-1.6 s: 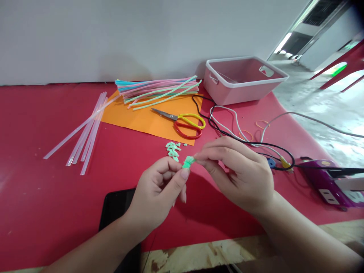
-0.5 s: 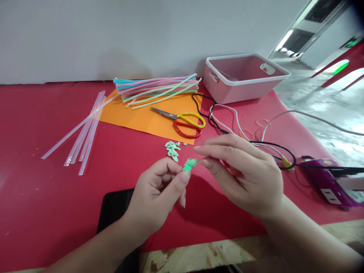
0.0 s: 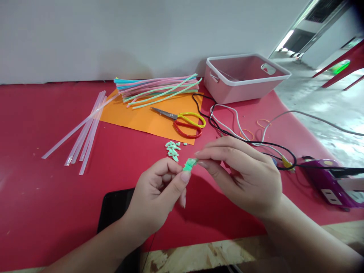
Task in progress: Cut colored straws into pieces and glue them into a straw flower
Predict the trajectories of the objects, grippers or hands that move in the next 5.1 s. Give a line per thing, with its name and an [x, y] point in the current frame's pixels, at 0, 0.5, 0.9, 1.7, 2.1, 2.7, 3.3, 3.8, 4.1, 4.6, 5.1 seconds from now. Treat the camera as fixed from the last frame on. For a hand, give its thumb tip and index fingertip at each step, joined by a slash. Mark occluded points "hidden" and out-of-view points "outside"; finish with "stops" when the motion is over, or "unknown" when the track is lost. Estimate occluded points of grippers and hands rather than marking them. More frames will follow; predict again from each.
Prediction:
green straw flower on wire stem: [189, 165] [189, 166] [189, 166] [190, 167] [183, 155] [178, 154] [178, 154] [177, 154] [183, 156] [190, 163] [172, 150]
left hand: [188, 171]/[181, 184] [188, 171]/[182, 184] [188, 171]/[182, 183] [188, 171]/[182, 182] [178, 160]/[179, 173] [172, 157]/[180, 170] [172, 157]/[180, 171] [173, 157]/[182, 171] [180, 160]/[182, 173] [190, 173]/[183, 178] [173, 157]/[171, 167]
right hand: [206, 160]/[197, 159] [203, 160]/[197, 161] [204, 164]/[197, 163] [204, 165]/[198, 166] [207, 153]/[207, 163] [197, 154]/[191, 163] [200, 151]/[202, 164] [193, 156]/[203, 170] [194, 157]/[189, 157] [202, 161]/[201, 158] [202, 155]/[197, 150]

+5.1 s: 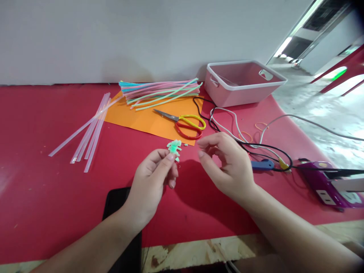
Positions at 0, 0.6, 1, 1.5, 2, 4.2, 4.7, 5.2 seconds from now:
green straw flower on wire stem: [173, 149] [164, 146] [167, 146] [167, 147] [168, 156] [165, 149] stops
small green straw piece: hidden [175, 160] [186, 155] hidden hidden [186, 173] stops
left hand: [175, 155]/[173, 165] [166, 153]/[168, 155] [167, 153]/[171, 157] [169, 154]/[171, 158] [188, 161]/[179, 172] [167, 161]/[177, 158] [167, 161]/[177, 159] [167, 155]/[179, 158]
right hand: [202, 154]/[197, 149] [179, 163]/[176, 161] [188, 158]/[190, 163] [191, 154]/[185, 155] [189, 156]/[194, 167] unknown

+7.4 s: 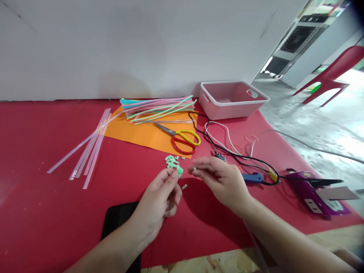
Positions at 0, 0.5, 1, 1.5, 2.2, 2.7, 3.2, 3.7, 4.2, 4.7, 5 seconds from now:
green straw flower on wire stem: [180, 172] [183, 174] [184, 175] [185, 173] [186, 180] [187, 181] [187, 183] [188, 182] [189, 184] [188, 178] [178, 170]
small green straw piece: [195, 168] [197, 167] [199, 168] [200, 169] [192, 180] [192, 181] [192, 182] [194, 183] [194, 184] [199, 188] [200, 200]
left hand: [178, 171]/[176, 182] [182, 174]/[178, 186] [184, 175]/[179, 187] [187, 178]/[179, 185] [187, 184]/[178, 189] [188, 186]/[180, 191] [189, 187]/[179, 192] [189, 186]/[180, 193] [190, 188]/[180, 194] [188, 181]/[182, 188] [181, 173]/[177, 179]
right hand: [196, 171]/[193, 167] [199, 170]/[202, 168] [202, 169]/[206, 168] [203, 171]/[204, 169] [197, 181]/[196, 181] [198, 183]/[195, 183] [199, 184]/[195, 184] [198, 185]/[196, 185] [200, 189]/[196, 187] [205, 187]/[200, 183] [206, 171]/[200, 169]

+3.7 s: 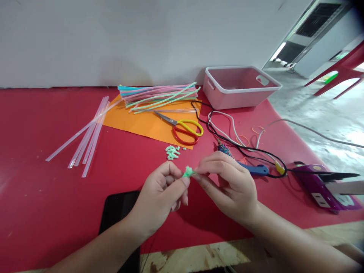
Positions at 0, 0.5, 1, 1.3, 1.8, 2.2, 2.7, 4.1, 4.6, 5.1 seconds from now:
green straw flower on wire stem: [188, 173] [189, 175] [188, 168] [177, 159] [184, 163] [191, 170] [153, 143] hidden hidden hidden
small green straw piece: [194, 174] [194, 174] [200, 179] [200, 191] [200, 191] [200, 191] [200, 191] [200, 191] hidden hidden
left hand: [188, 177]/[179, 183] [190, 178]/[179, 184] [188, 171]/[181, 178] [180, 163]/[177, 169] [183, 167]/[183, 175] [187, 172]/[188, 180] [157, 149]/[158, 148] [176, 162]/[175, 165] [145, 147]/[144, 152] [144, 149]/[145, 154]
right hand: [198, 176]/[196, 175] [201, 179]/[196, 178] [206, 178]/[201, 173] [207, 161]/[201, 159] [192, 176]/[188, 159] [195, 175]/[191, 162] [171, 199]/[171, 199] [226, 63]/[228, 59] [180, 198]/[177, 158] [158, 175]/[166, 144]

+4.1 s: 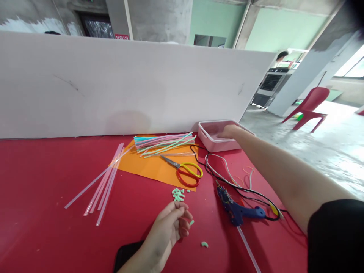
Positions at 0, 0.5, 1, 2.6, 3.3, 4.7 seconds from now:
left hand: [186, 207]/[184, 209] [161, 193]/[160, 197] [162, 195]/[161, 200] [158, 198]/[160, 199] [162, 198]/[164, 200] [185, 206]/[196, 222]
right hand: [215, 122]/[215, 119] [192, 246]/[186, 202] [170, 220]/[174, 187] [214, 110]/[216, 110] unknown

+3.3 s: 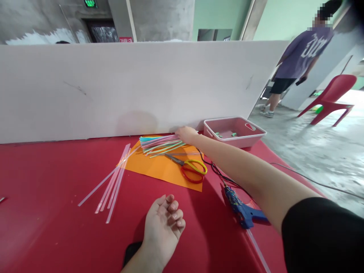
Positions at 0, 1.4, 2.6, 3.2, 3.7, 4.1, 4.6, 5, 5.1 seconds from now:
pink straw: hidden outside outside outside outside outside [179, 262] [187, 255] [188, 257]
blue hot glue gun: [243, 212] [243, 212] [243, 212] [247, 208] [254, 197] stops
scissors with yellow and red handles: [185, 164] [185, 164] [185, 164] [185, 164] [185, 164] [183, 169] [206, 203] [206, 210] [204, 209]
left hand: [168, 198]/[170, 200] [190, 206]/[203, 223] [227, 255]/[228, 263] [199, 209]/[200, 210] [195, 205]/[197, 213] [189, 199]/[186, 205] [181, 196]/[176, 199] [186, 202]/[185, 208] [187, 203]/[189, 206]

